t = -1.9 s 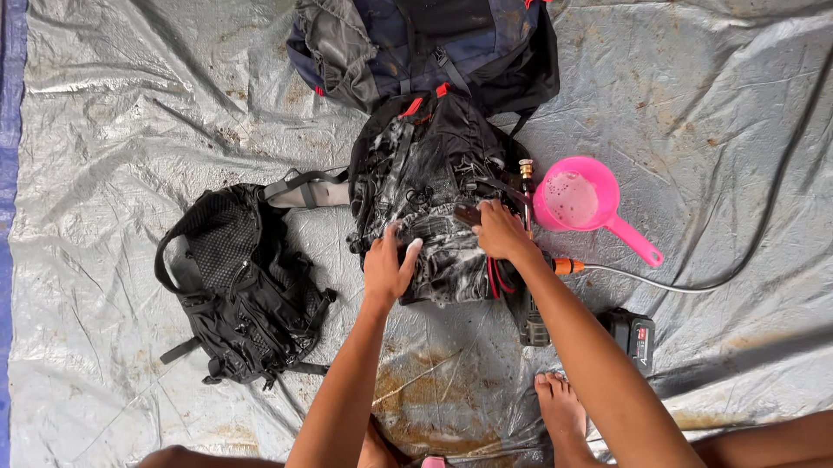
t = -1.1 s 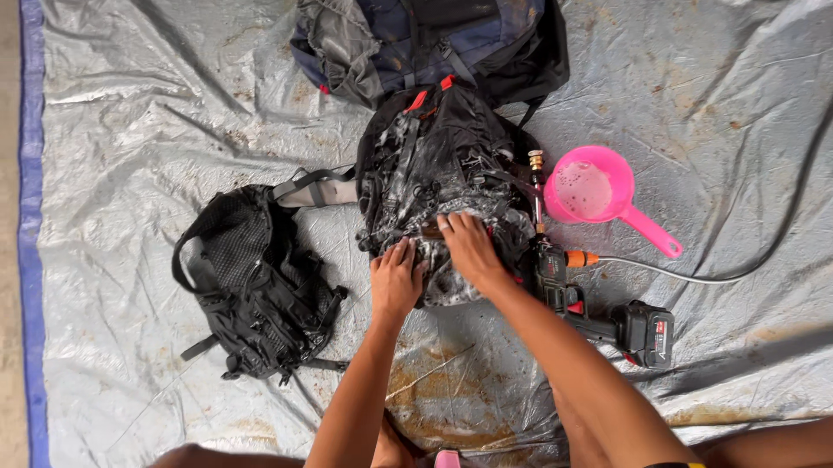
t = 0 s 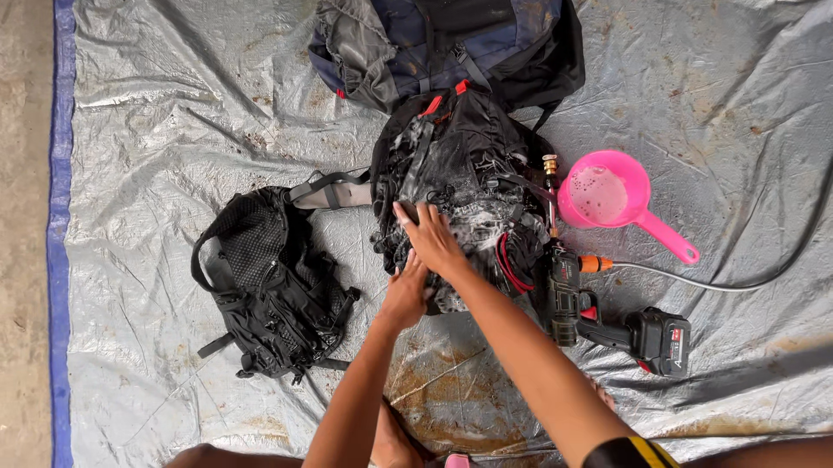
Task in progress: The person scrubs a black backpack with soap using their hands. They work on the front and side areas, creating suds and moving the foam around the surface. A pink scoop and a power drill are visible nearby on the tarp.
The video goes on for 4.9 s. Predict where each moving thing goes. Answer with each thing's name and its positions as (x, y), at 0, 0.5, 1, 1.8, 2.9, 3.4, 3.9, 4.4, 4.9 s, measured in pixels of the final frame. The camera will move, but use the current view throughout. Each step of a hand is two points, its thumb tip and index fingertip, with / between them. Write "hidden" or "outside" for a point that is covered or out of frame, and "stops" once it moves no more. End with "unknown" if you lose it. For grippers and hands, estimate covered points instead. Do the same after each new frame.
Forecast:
dark brown scrub brush: (411, 213) hidden hidden hidden (444, 216) (479, 222) (488, 236) (466, 224) (459, 225)
left hand: (432, 294)/(431, 255) (424, 277)/(416, 243) (425, 276)/(417, 248) (417, 272)/(415, 236) (429, 274)/(408, 243) (417, 254)/(434, 226) (452, 240)/(416, 222) (454, 263)/(420, 213) (447, 265)/(428, 215)
right hand: (411, 230)/(395, 205) (435, 262)/(416, 237) (428, 253)/(410, 228) (440, 273)/(424, 245) (438, 229)/(435, 201) (483, 233)/(473, 209) (495, 251)/(483, 229) (460, 233)/(474, 202) (447, 236)/(468, 207)

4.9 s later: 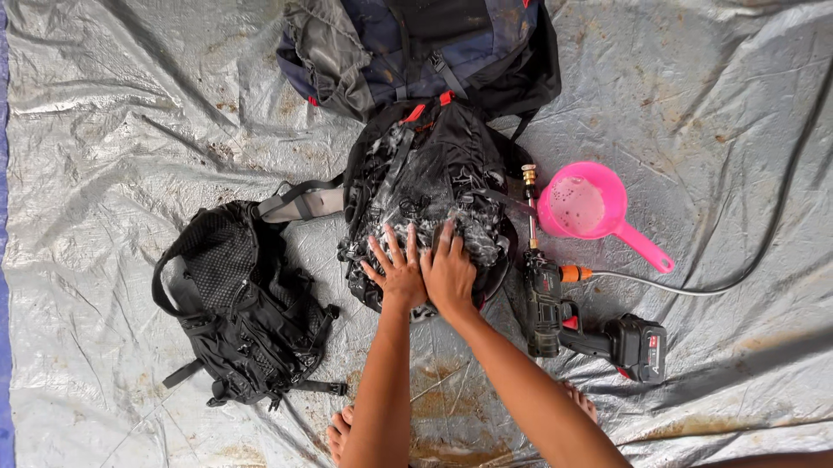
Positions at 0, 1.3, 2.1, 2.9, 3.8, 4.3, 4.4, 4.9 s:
dark brown scrub brush: (441, 239) (453, 224) (441, 248) (457, 202) (465, 195) (473, 194) (463, 206) (459, 200)
right hand: (429, 250)/(450, 220) (440, 230)/(465, 209) (436, 276)/(446, 213) (448, 225)/(468, 164) (456, 217)/(474, 158) (459, 220)/(483, 160) (450, 231)/(474, 172) (445, 221)/(475, 166)

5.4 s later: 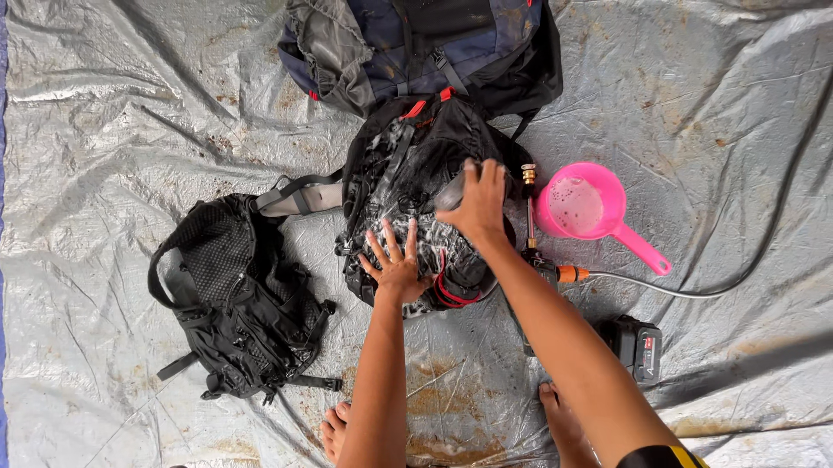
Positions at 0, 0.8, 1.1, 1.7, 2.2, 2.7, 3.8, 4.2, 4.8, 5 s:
dark brown scrub brush: (452, 195) (444, 229) (489, 185) (436, 231) (429, 257) (439, 260) (433, 270) (439, 253) (435, 271) (446, 240)
left hand: (435, 277)/(412, 220) (435, 277)/(413, 220) (433, 279)/(413, 220) (436, 277)/(409, 220) (438, 285)/(411, 221) (423, 250)/(412, 222) (419, 265)/(414, 222) (423, 259)/(414, 222) (422, 261)/(414, 222) (429, 256)/(415, 221)
right hand: (438, 215)/(468, 162) (437, 247)/(446, 190) (481, 202)/(503, 149) (419, 251)/(437, 210) (424, 282)/(424, 233) (433, 286)/(431, 234) (430, 300)/(430, 249) (433, 280)/(439, 232) (432, 299)/(435, 250) (440, 260)/(449, 220)

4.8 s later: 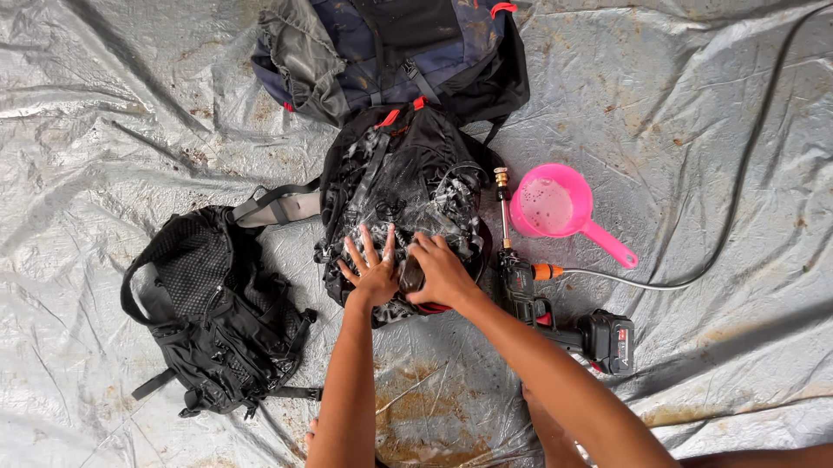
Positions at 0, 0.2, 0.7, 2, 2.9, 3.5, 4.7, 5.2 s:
dark brown scrub brush: (413, 273) (423, 243) (443, 224) (438, 243) (412, 249) (443, 234) (432, 246) hidden
left hand: (401, 264)/(392, 226) (408, 259)/(393, 226) (411, 260)/(394, 226) (413, 256)/(393, 224) (412, 257)/(390, 224) (409, 247)/(392, 221) (441, 276)/(419, 226) (441, 303)/(414, 236)
right hand: (411, 300)/(412, 252) (418, 262)/(425, 223) (421, 230)/(460, 202) (433, 255)/(425, 237) (408, 258)/(402, 251) (448, 244)/(445, 219) (432, 243)/(430, 236) (422, 241)/(416, 219)

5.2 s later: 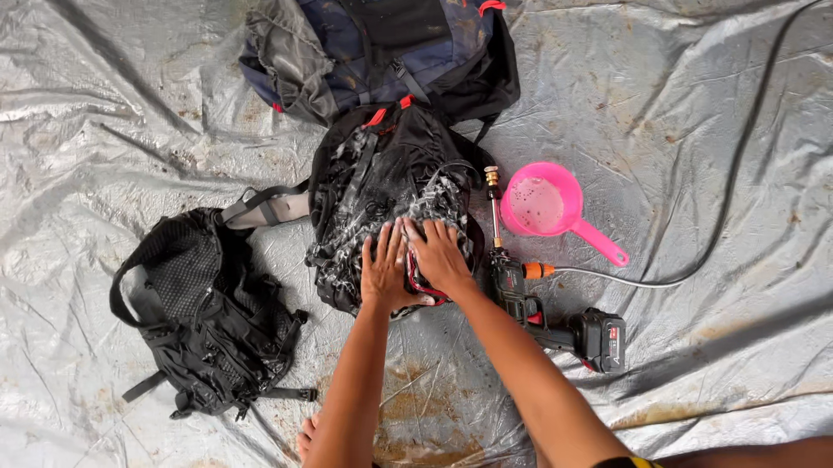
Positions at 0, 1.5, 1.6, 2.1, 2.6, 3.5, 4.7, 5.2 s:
left hand: (432, 304)/(405, 236) (425, 299)/(396, 229) (422, 300)/(400, 230) (409, 299)/(404, 230) (408, 296)/(404, 226) (410, 296)/(400, 232) (401, 274)/(401, 243) (392, 293)/(407, 261)
right hand: (412, 241)/(405, 219) (420, 244)/(412, 220) (436, 264)/(426, 241) (415, 240)/(406, 216) (433, 271)/(424, 245) (417, 240)/(403, 217) (444, 272)/(420, 238) (439, 283)/(420, 240)

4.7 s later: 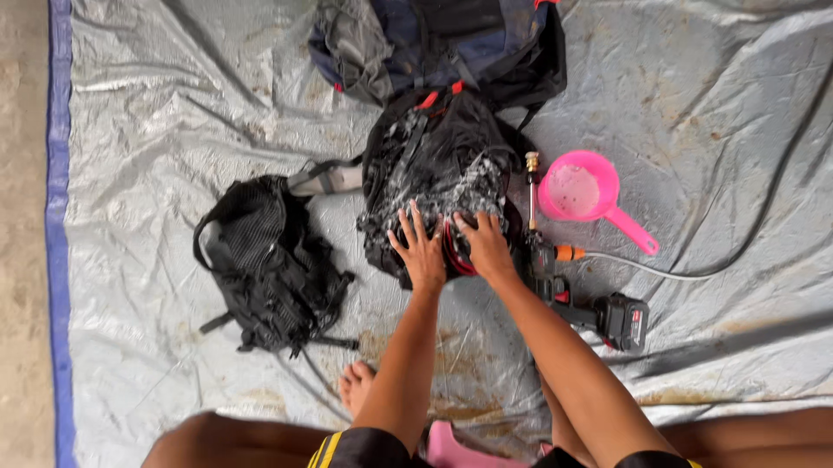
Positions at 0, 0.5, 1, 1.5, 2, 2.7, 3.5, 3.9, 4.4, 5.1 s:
left hand: (437, 243)/(440, 215) (426, 260)/(442, 233) (433, 267)/(442, 227) (433, 267)/(440, 228) (432, 269)/(437, 224) (432, 271)/(436, 224) (432, 271)/(436, 224) (431, 269)/(435, 223) stops
right hand: (475, 246)/(457, 213) (470, 255)/(456, 215) (467, 243)/(463, 217) (457, 268)/(459, 240) (455, 283)/(460, 248) (449, 249)/(444, 232) (455, 247)/(452, 223) (454, 239)/(450, 218) (473, 258)/(470, 234) (462, 249)/(455, 229)

